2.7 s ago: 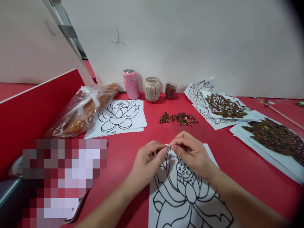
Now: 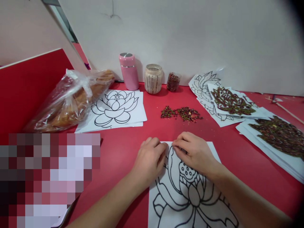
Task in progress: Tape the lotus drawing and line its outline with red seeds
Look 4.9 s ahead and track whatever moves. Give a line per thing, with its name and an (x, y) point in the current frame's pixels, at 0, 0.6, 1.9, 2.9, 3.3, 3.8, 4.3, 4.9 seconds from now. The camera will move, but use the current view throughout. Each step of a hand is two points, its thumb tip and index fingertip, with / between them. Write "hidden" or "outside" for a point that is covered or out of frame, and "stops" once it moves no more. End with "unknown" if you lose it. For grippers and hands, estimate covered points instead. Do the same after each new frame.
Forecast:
lotus line drawing with seed pod: (194, 194) (194, 194) (194, 194) (194, 194) (209, 194) (203, 195) (194, 194) (194, 193)
thin white tape strip: (170, 145) (170, 145) hidden hidden (222, 117) hidden hidden hidden
left hand: (162, 153)/(167, 152) (162, 153)/(167, 154) (165, 153)/(170, 147) (165, 153)/(170, 147) (168, 152)/(172, 147) (167, 151)/(171, 146) (158, 141)/(159, 138) (167, 143)/(170, 146)
right hand: (176, 146)/(172, 147) (176, 146)/(172, 145) (177, 144)/(171, 131) (183, 136)/(178, 125) (232, 113)/(223, 108) (246, 139)/(237, 131) (215, 155)/(208, 148) (211, 147)/(204, 140)

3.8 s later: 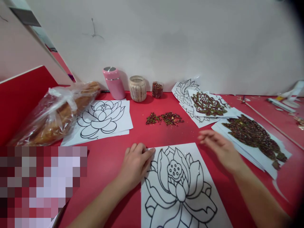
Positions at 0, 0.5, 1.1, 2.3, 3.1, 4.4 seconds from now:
lotus line drawing with seed pod: (180, 191) (173, 191) stops
left hand: (150, 156)/(155, 151) (141, 148)/(144, 145) (150, 149)/(154, 151) (151, 149)/(155, 151) (152, 149)/(154, 153) (152, 154)/(158, 149)
right hand: (211, 139)/(205, 133) (192, 154)/(187, 149) (187, 148)/(181, 143) (157, 147)/(159, 149) (158, 146)/(159, 148) (178, 147)/(173, 143)

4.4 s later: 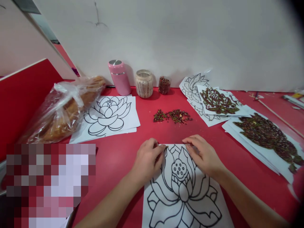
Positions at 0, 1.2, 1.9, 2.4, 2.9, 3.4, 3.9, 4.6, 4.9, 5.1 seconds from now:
left hand: (162, 152)/(167, 148) (163, 154)/(166, 150) (162, 155)/(167, 149) (163, 156)/(167, 150) (159, 154)/(163, 150) (160, 160)/(165, 154) (160, 155)/(164, 154) stops
right hand: (188, 147)/(183, 142) (174, 155)/(166, 150) (179, 154)/(169, 148) (196, 139)/(190, 136) (198, 146)/(193, 140) (201, 147)/(195, 141) (189, 129)/(184, 126) (165, 119)/(165, 121) (166, 118)/(166, 120) (171, 119)/(171, 121)

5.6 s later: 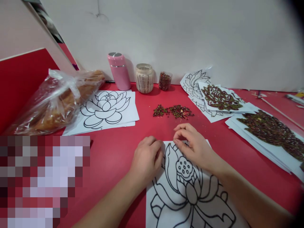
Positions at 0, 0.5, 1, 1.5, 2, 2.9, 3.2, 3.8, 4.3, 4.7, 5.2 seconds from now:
small red seed: (174, 140) (168, 144) (167, 146) (169, 143) (166, 146) hidden hidden hidden hidden hidden hidden
right hand: (178, 140)/(177, 144) (171, 145)/(169, 146) (170, 145)/(169, 147) (175, 143)/(171, 142) (173, 146)/(166, 146) (175, 144)/(170, 142) (176, 144)/(170, 143) (175, 144)/(169, 142) (175, 143)/(169, 142) (171, 142)/(166, 137) (171, 143)/(166, 135)

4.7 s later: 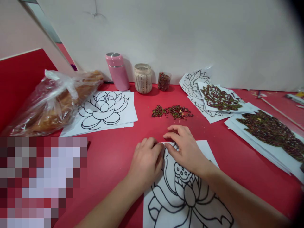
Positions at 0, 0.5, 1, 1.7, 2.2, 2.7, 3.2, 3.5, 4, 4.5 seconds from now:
left hand: (160, 153)/(164, 150) (159, 153)/(164, 148) (160, 153)/(164, 149) (159, 155)/(164, 151) (159, 155)/(163, 152) (158, 154)/(164, 151) (158, 155)/(164, 150) (156, 155)/(164, 151) (153, 156)/(164, 153) (154, 157)/(165, 152)
right hand: (169, 144)/(165, 138) (169, 144)/(164, 136) (170, 145)/(164, 136) (172, 145)/(167, 139) (169, 145)/(164, 137) (168, 145)/(164, 137) (174, 138)/(170, 133) (192, 123)/(187, 120) (205, 119)/(201, 116) (172, 115)/(169, 115)

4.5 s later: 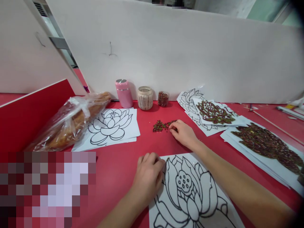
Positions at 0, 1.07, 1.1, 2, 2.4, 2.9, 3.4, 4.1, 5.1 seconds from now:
small red seed: hidden hidden hidden (171, 133) (172, 155) (170, 158) (169, 159) (176, 152) (171, 158)
right hand: (172, 129)/(169, 130) (164, 130)/(163, 131) (163, 129)/(162, 131) (174, 134)/(173, 136) (175, 157)/(174, 159) (174, 159)/(172, 162) (174, 159)/(172, 161) (179, 152)/(178, 153) (175, 158)/(175, 160)

